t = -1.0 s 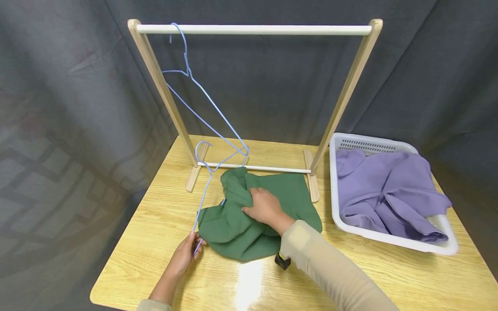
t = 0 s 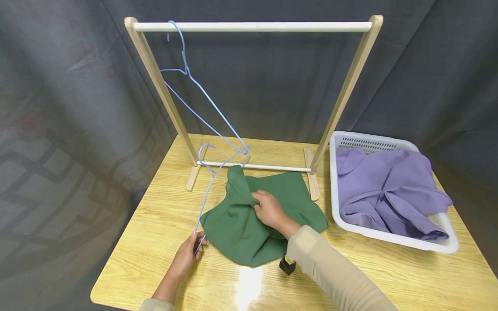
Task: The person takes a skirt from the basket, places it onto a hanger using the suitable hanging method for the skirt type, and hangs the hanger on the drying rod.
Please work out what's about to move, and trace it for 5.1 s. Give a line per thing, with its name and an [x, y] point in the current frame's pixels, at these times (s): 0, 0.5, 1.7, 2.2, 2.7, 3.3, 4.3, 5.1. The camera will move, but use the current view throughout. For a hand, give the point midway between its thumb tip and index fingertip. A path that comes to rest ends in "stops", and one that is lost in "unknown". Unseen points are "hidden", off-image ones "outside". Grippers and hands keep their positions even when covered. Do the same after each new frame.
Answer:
blue wire hanger: [216, 185] [219, 186] [216, 185] [227, 188] [230, 187] [232, 187] [245, 192] [249, 189]
left hand: [201, 236] [204, 237] [202, 240] [203, 240] [205, 240] [209, 241] [211, 241] [214, 238]
right hand: [252, 203] [251, 200] [249, 196] [249, 199] [258, 204] [256, 197] [259, 192] [262, 186]

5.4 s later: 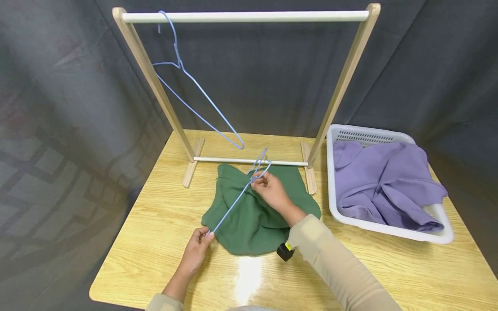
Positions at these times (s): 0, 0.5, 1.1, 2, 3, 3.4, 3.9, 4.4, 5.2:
blue wire hanger: [247, 187] [248, 188] [251, 193] [256, 199] [272, 188] [273, 189] stops
left hand: [212, 233] [214, 233] [213, 231] [199, 217] [177, 232] [185, 231] [192, 226] [202, 208] [241, 179]
right hand: [254, 182] [255, 181] [261, 180] [266, 183] [281, 172] [280, 172] stops

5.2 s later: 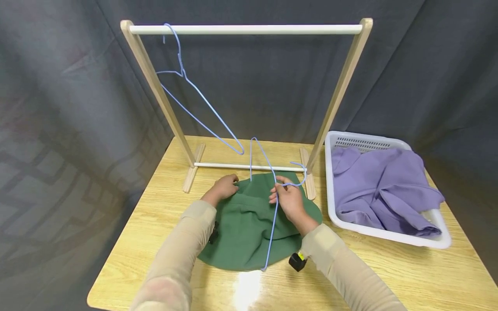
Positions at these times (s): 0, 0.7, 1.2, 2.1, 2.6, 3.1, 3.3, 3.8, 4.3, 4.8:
green skirt: [252, 223] [257, 226] [257, 228] [252, 222] [252, 219] [255, 217] [255, 216] [258, 213] [261, 209] [265, 207]
blue wire hanger: [273, 196] [275, 198] [277, 199] [276, 199] [279, 198] [281, 191] [282, 189] [283, 183] [286, 178] [289, 174]
left hand: [241, 184] [252, 187] [247, 191] [231, 166] [221, 156] [214, 154] [212, 153] [207, 155] [207, 159] [216, 167]
right hand: [279, 180] [279, 182] [281, 185] [279, 185] [281, 184] [284, 182] [285, 179] [286, 176] [293, 170] [296, 166]

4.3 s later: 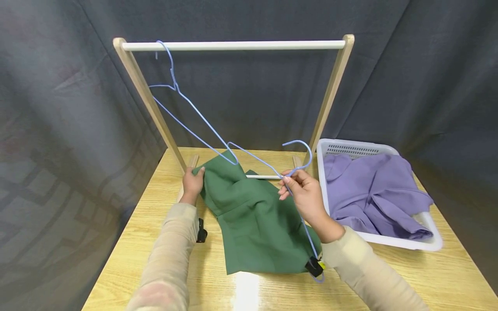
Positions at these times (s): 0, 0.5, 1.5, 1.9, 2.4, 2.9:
green skirt: [257, 218] [260, 216] [262, 206] [259, 200] [264, 192] hidden
blue wire hanger: [280, 186] [282, 182] [289, 166] [288, 160] [289, 151] hidden
left hand: [201, 169] [210, 176] [220, 182] [216, 180] [221, 179] unknown
right hand: [287, 177] [289, 174] [297, 153] [298, 142] [300, 133] unknown

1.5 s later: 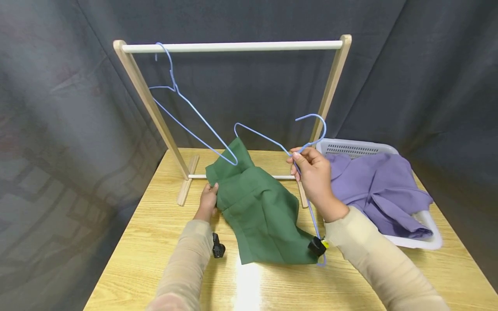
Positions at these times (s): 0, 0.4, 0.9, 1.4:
green skirt: [261, 206] [259, 200] [264, 191] hidden
blue wire hanger: [288, 166] [286, 159] [288, 151] hidden
right hand: [296, 153] [296, 142] [298, 133] unknown

